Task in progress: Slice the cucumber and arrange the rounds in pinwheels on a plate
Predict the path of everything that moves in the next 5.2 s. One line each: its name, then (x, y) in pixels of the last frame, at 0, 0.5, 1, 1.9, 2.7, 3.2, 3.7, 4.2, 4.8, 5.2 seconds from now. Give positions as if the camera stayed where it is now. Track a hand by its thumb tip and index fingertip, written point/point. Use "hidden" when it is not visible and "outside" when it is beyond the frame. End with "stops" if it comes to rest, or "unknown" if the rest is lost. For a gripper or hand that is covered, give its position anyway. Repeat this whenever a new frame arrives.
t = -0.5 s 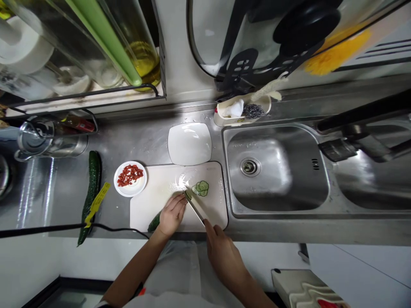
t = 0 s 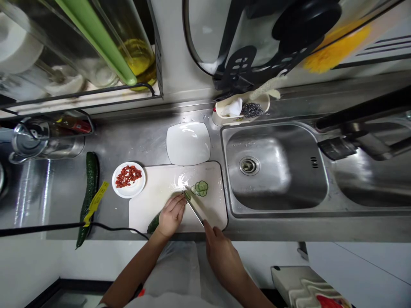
kitchen knife: (196, 210) (196, 210) (195, 208) (193, 201) (191, 196) (196, 208) (196, 211) (195, 210) (194, 207) (192, 203)
right hand: (213, 238)/(204, 222) (216, 238)/(204, 224) (214, 235)/(202, 224) (208, 225)/(199, 218) (204, 217)/(197, 211) (214, 236)/(205, 229) (215, 238)/(205, 229) (214, 235)/(204, 229) (210, 231)/(201, 224) (207, 225)/(199, 220)

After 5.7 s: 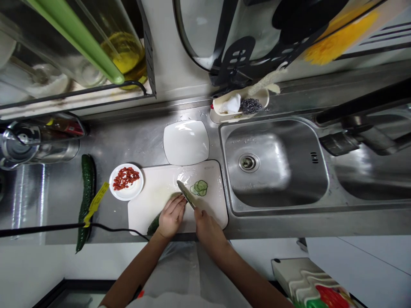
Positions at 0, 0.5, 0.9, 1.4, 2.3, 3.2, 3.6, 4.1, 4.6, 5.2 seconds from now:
kitchen knife: (189, 198) (194, 199) (197, 210) (197, 213) (196, 210) (193, 204) (190, 200) (190, 198) (195, 201) (200, 207)
cut cucumber: (164, 215) (164, 215) (164, 214) (165, 215) (165, 215) (165, 215) (165, 215) (164, 214) (151, 216) (132, 215)
left hand: (183, 207)/(188, 199) (183, 207)/(188, 199) (183, 207)/(187, 201) (182, 206)/(188, 201) (183, 206)/(187, 201) (183, 207)/(188, 200) (183, 207)/(188, 200) (184, 208)/(189, 199) (161, 211)/(165, 196) (142, 208)/(141, 195)
right hand: (203, 219)/(196, 213) (209, 223)/(202, 216) (217, 239)/(206, 230) (216, 238)/(206, 230) (213, 234)/(203, 228) (207, 226)/(199, 220) (204, 222)/(197, 214) (202, 219)/(197, 210) (211, 218)/(207, 213) (219, 226)/(211, 215)

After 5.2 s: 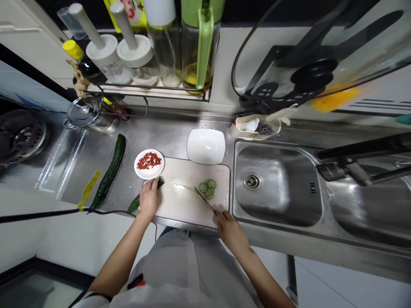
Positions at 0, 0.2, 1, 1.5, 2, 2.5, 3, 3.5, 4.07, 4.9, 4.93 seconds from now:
kitchen knife: (207, 202) (213, 212) (217, 210) (204, 205) (201, 205) (199, 207) (202, 211) (202, 212) (204, 215) stops
cucumber slice: hidden hidden (203, 187) (189, 191) (189, 191) (188, 192) (182, 182) (174, 174) stops
left hand: (156, 190)/(158, 178) (162, 189)/(162, 179) (199, 191)/(201, 188) (184, 191)/(187, 189) (183, 190)/(188, 189) (183, 189)/(187, 188) (178, 183)/(180, 183) (170, 174)/(171, 173) (203, 191)/(203, 189) (203, 191)/(206, 191) (202, 191)/(206, 191)
right hand: (221, 221)/(215, 212) (224, 225)/(217, 217) (228, 228)/(221, 221) (216, 224)/(211, 220) (210, 223)/(205, 215) (210, 225)/(204, 218) (218, 235)/(210, 227) stops

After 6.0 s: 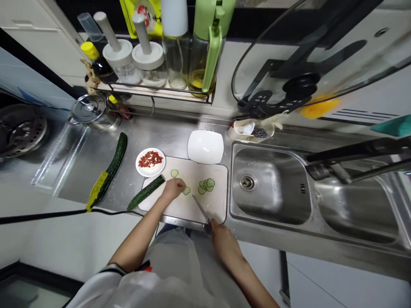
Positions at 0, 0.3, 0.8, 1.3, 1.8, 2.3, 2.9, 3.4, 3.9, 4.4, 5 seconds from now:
kitchen knife: (203, 210) (199, 206) (196, 205) (195, 205) (199, 210) (198, 210) (200, 212) (200, 213) (201, 213) (205, 210) (200, 206)
cucumber slice: (186, 190) (186, 190) (186, 190) (186, 190) (184, 185) (175, 173) stops
cucumber slice: hidden hidden hidden hidden hidden hidden hidden (202, 187) (201, 187) (192, 191) (189, 191)
left hand: (184, 188)/(186, 187) (181, 189)/(186, 189) (181, 188)/(184, 188) (182, 188)/(184, 188) (180, 185)/(182, 185) (172, 172)/(171, 173) (196, 188)/(196, 186) (198, 189)/(200, 189) (198, 189)/(201, 189) (188, 190)/(190, 190) (185, 189)/(187, 190)
right hand: (219, 231)/(211, 229) (212, 225)/(206, 222) (206, 222)/(201, 216) (207, 222)/(200, 214) (216, 234)/(207, 226) (215, 235)/(206, 229) (216, 234)/(207, 227) (215, 232)/(206, 226) (216, 234)/(208, 227) (220, 230)/(213, 228) (212, 222)/(206, 218)

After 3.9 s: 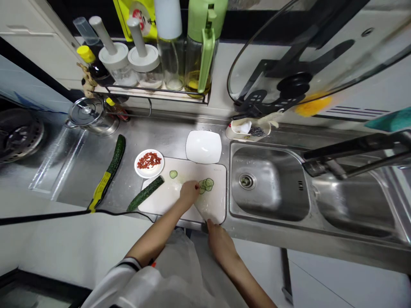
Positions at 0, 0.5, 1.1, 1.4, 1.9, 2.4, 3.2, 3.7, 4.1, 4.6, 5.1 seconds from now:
cucumber slice: (200, 187) (191, 191) (188, 191) (188, 191) (188, 192) (180, 180) (176, 176) (173, 174) stops
cucumber slice: hidden hidden hidden hidden hidden hidden hidden hidden (210, 183) (209, 184) (189, 187)
left hand: (198, 189)/(200, 189) (188, 190)/(189, 190) (184, 190)/(186, 190) (184, 189)/(186, 190) (185, 189)/(186, 191) (178, 179)/(177, 181) (180, 175)/(182, 170) (207, 185)/(206, 180) (206, 185)/(209, 181) (208, 182)/(209, 183) (184, 186)/(187, 186)
right hand: (216, 233)/(208, 227) (220, 229)/(213, 227) (212, 222)/(206, 218) (212, 222)/(205, 218) (219, 230)/(211, 224) (221, 233)/(211, 227) (220, 231)/(211, 225) (218, 229)/(210, 225) (219, 230)/(210, 223) (219, 230)/(210, 222) (221, 230)/(212, 227)

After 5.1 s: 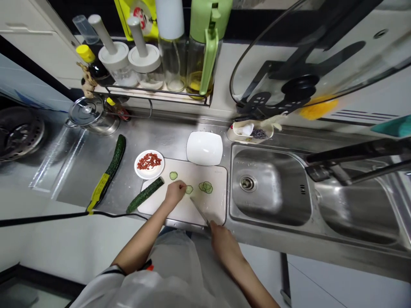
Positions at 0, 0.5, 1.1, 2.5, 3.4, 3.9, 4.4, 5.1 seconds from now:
kitchen knife: (201, 211) (198, 203) (198, 201) (203, 209) stops
cucumber slice: (189, 189) (187, 189) (187, 189) (174, 175) stops
cucumber slice: hidden hidden hidden hidden hidden (208, 186) (207, 186) (191, 192)
left hand: (184, 188)/(186, 188) (182, 188)/(186, 188) (182, 187)/(186, 187) (170, 174)/(171, 174) (204, 183)/(204, 181) (204, 183)/(206, 183) (205, 183)/(207, 183) (187, 189)/(190, 189)
right hand: (220, 234)/(211, 230) (211, 219)/(205, 216) (211, 216)/(204, 213) (221, 230)/(211, 224) (219, 228)/(211, 223) (219, 228)/(211, 224) (219, 228)/(211, 222) (221, 231)/(213, 228)

